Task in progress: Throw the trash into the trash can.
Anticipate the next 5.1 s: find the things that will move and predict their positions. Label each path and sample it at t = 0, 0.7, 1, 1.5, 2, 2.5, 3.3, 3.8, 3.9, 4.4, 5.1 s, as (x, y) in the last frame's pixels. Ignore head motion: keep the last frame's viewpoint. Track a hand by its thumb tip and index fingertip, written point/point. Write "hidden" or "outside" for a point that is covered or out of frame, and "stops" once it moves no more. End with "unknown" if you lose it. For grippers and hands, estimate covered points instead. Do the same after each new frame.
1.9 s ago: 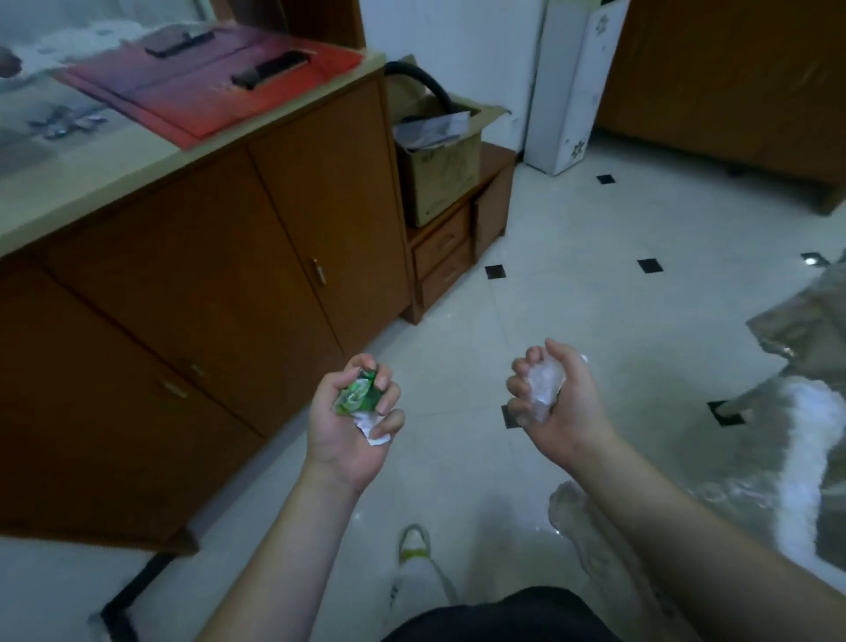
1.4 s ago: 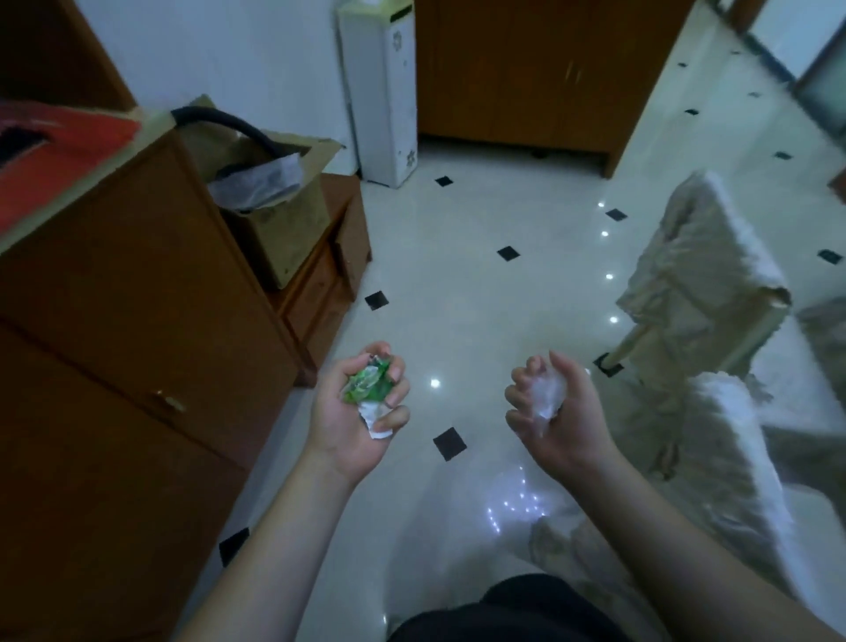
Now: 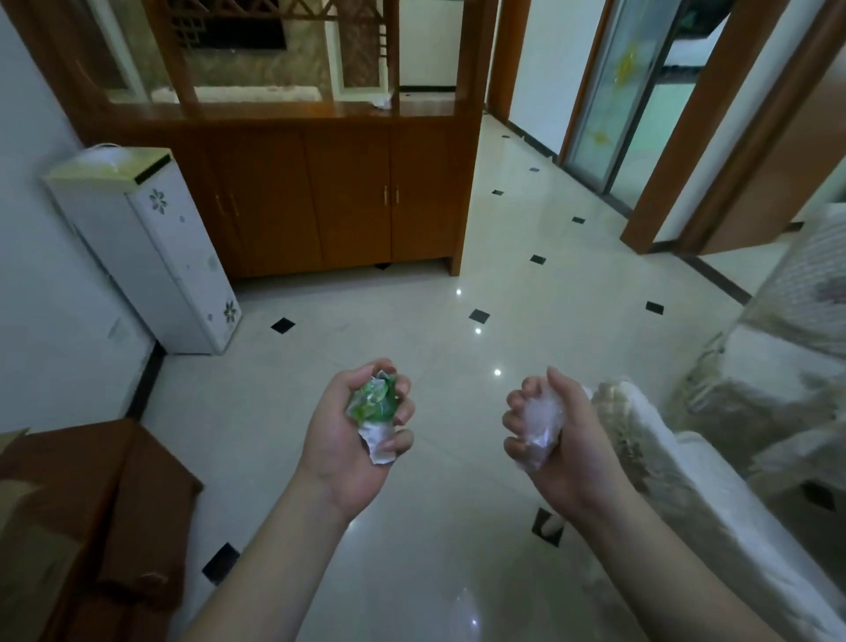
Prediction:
crumpled green wrapper with white paper: (375, 412) (502, 253) (508, 223) (518, 172) (603, 160) (651, 147) (706, 128) (764, 124) (773, 123) (815, 119) outside
crumpled translucent white plastic: (541, 424) (589, 289) (577, 254) (577, 200) (656, 186) (689, 175) (739, 151) (797, 151) (805, 149) (838, 144) outside
left hand: (382, 377)/(393, 377) (515, 235)/(519, 236) (520, 205)/(522, 211) (527, 161)/(531, 164) (617, 149)/(616, 158) (663, 135)/(664, 147) (715, 119)/(717, 129) (776, 115)/(777, 126) (784, 114)/(785, 125) (824, 115)/(829, 117) outside
right hand: (537, 371)/(529, 395) (593, 259)/(586, 265) (582, 229)/(575, 232) (583, 177)/(576, 183) (664, 164)/(657, 177) (699, 159)/(691, 162) (748, 136)/(741, 146) (808, 142)/(801, 141) (815, 140)/(808, 140) outside/(842, 138) outside

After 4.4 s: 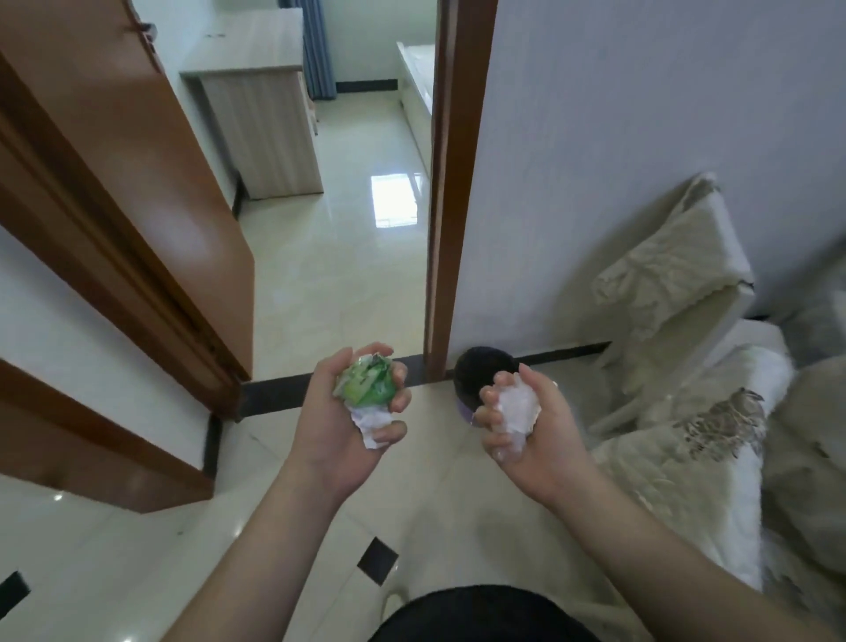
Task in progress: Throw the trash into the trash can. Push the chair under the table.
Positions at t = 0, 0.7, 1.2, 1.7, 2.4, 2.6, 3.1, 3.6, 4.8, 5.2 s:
crumpled green wrapper with white paper: (368, 393) (517, 226) (510, 249) (502, 317) (506, 339) (506, 339) hidden hidden hidden hidden
crumpled translucent white plastic: (517, 409) (598, 280) (567, 278) (526, 347) (515, 343) (515, 343) hidden hidden hidden hidden
dining chair with quilted cream cover: (701, 483) (701, 483) (701, 483) (701, 483) (701, 483) (701, 483) (701, 483) (701, 483) (701, 483) (687, 550)
left hand: (363, 352)/(395, 359) (523, 199)/(539, 216) (520, 235)/(529, 245) (512, 309)/(515, 312) (494, 359)/(501, 347) (495, 361)/(504, 345) (510, 335)/(522, 317) (544, 287)/(565, 271) (707, 443)/(774, 449) (747, 422)/(818, 436)
right hand: (509, 370)/(500, 385) (605, 258)/(592, 260) (584, 263)/(570, 262) (538, 337)/(530, 333) (498, 369)/(516, 361) (504, 378)/(520, 363) (525, 357)/(539, 343) (556, 326)/(584, 308) (740, 523)/(817, 564) (714, 506)/(807, 534)

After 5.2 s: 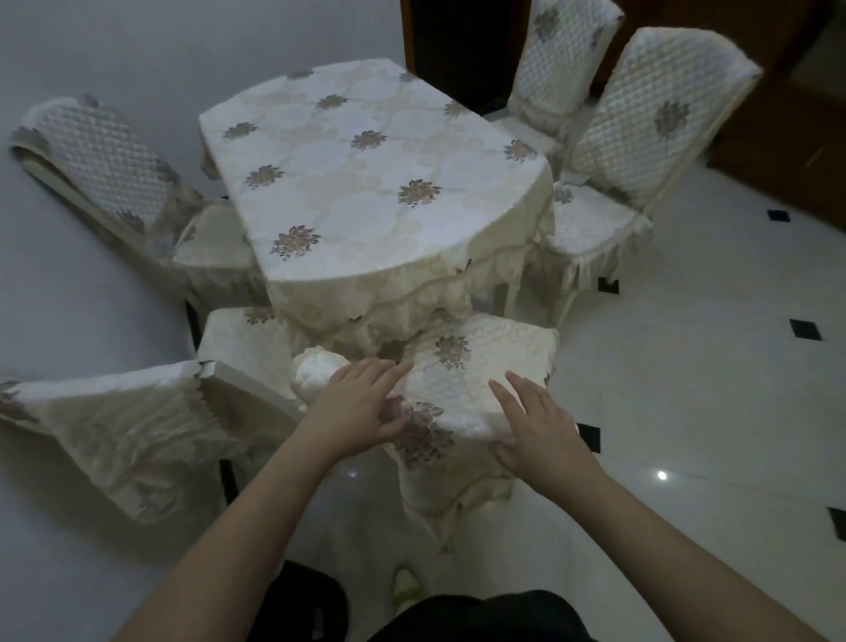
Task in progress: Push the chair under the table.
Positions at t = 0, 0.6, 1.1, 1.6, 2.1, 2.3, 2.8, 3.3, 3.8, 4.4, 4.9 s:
dining chair with quilted cream cover: (447, 410) (447, 422) (441, 422) (445, 413) (458, 404) (466, 403) (485, 372) (503, 355) (523, 356) (513, 340) (519, 326)
left hand: (408, 417)/(408, 363) (351, 407)/(367, 390) (352, 403)/(359, 395) (356, 398)/(355, 396) (380, 405)/(379, 394) (395, 418)/(390, 409) (441, 380)/(430, 373) (489, 358)/(478, 348) (522, 375)/(514, 352) (501, 350)/(496, 339) (510, 330)/(502, 320)
right hand: (494, 450)/(496, 386) (476, 437)/(470, 415) (475, 435)/(453, 410) (479, 437)/(457, 412) (508, 396)/(488, 384) (526, 391)/(500, 378) (556, 332)/(531, 327) (580, 301)/(552, 301) (601, 301)/(573, 301) (577, 302)/(566, 291) (574, 284)/(566, 276)

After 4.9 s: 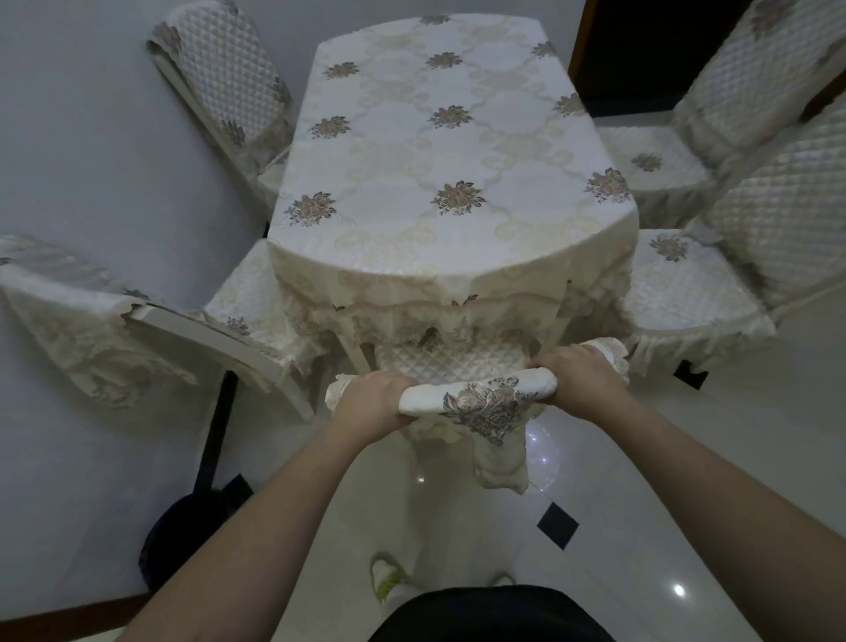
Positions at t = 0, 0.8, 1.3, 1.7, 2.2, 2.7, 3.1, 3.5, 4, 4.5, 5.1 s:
dining chair with quilted cream cover: (473, 397) (474, 431) (470, 418) (470, 416) (474, 424) (467, 439) stops
left hand: (417, 411)/(419, 394) (410, 446)/(411, 433) (411, 436)/(412, 417) (408, 434)/(401, 412) (405, 465)/(396, 399) (410, 542)/(398, 482) outside/(481, 584) outside/(644, 633) outside outside outside
right hand: (527, 393)/(527, 377) (559, 428)/(534, 417) (544, 413)/(522, 399) (543, 416)/(523, 399) (563, 457)/(565, 395) (518, 579)/(540, 513) outside outside outside outside outside

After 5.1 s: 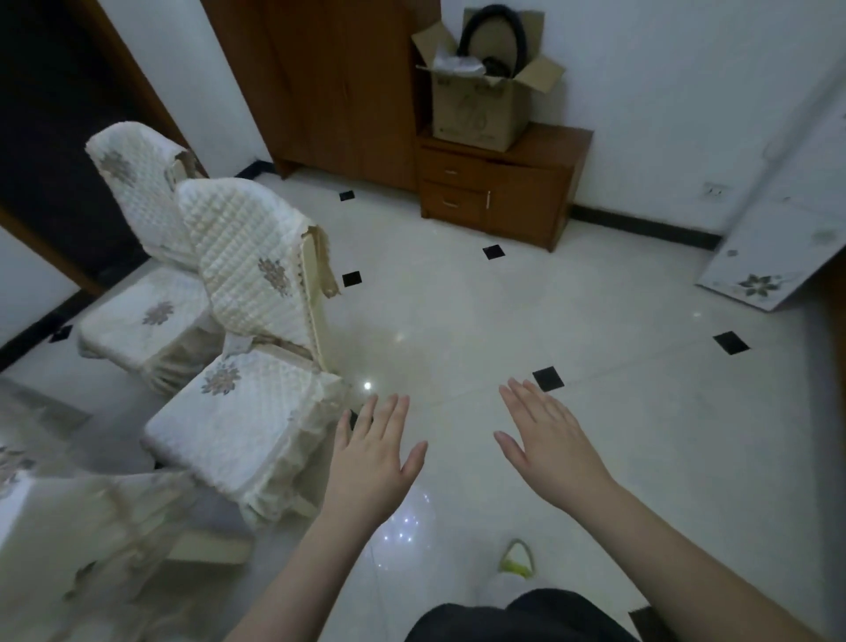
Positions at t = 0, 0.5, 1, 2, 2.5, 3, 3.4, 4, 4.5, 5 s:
dining chair with quilted cream cover: (258, 344) (258, 344) (258, 344) (258, 344) (258, 344) (258, 344) (258, 344) (268, 336) (272, 337) (278, 338)
left hand: (420, 445)/(400, 407) (413, 321)/(396, 305) (370, 236)/(357, 225) (337, 163)/(317, 154) (269, 159)/(244, 149) (241, 164)/(208, 161) (272, 187)/(241, 188) (296, 213)/(269, 224) (288, 219)/(276, 222) (289, 223)/(280, 222)
right hand: (500, 429)/(506, 392) (474, 313)/(474, 291) (423, 224)/(427, 209) (363, 149)/(354, 141) (283, 133)/(270, 129) (237, 141)/(213, 145) (240, 167)/(209, 166) (249, 194)/(211, 196) (224, 197)/(218, 202) (230, 198)/(222, 203)

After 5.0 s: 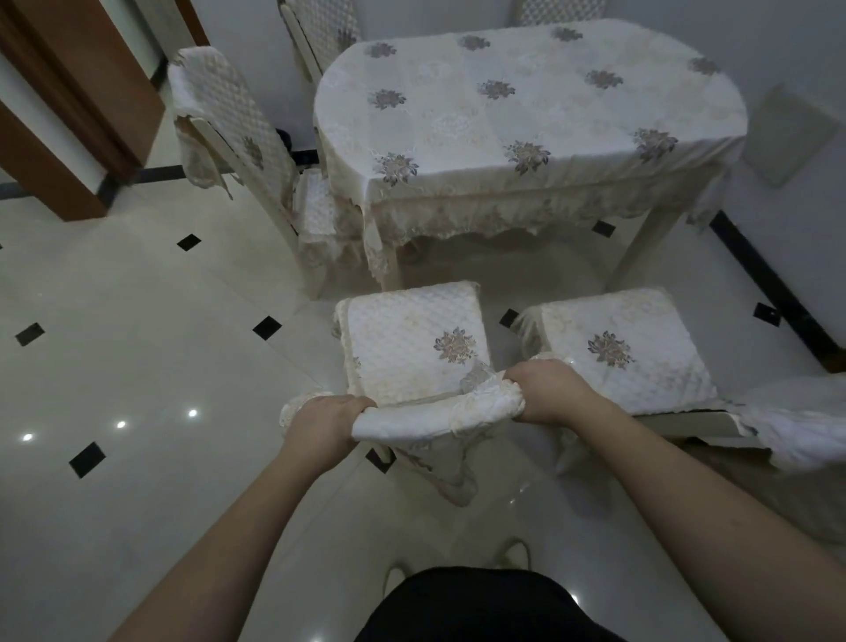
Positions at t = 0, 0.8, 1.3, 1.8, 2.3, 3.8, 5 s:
dining chair with quilted cream cover: (430, 404) (470, 423) (477, 372) (497, 326) (497, 289) (485, 245) (520, 241)
left hand: (360, 430)/(374, 421) (382, 471)/(395, 453) (407, 390)/(420, 379) (447, 328)/(454, 321) (455, 278)/(458, 273) (438, 241)/(438, 234) (518, 275)/(516, 236)
right hand: (506, 410)/(515, 400) (554, 449)/(552, 435) (564, 377)/(561, 372) (581, 309)/(564, 304) (577, 262)/(564, 264) (545, 230)/(531, 224) (624, 257)/(626, 223)

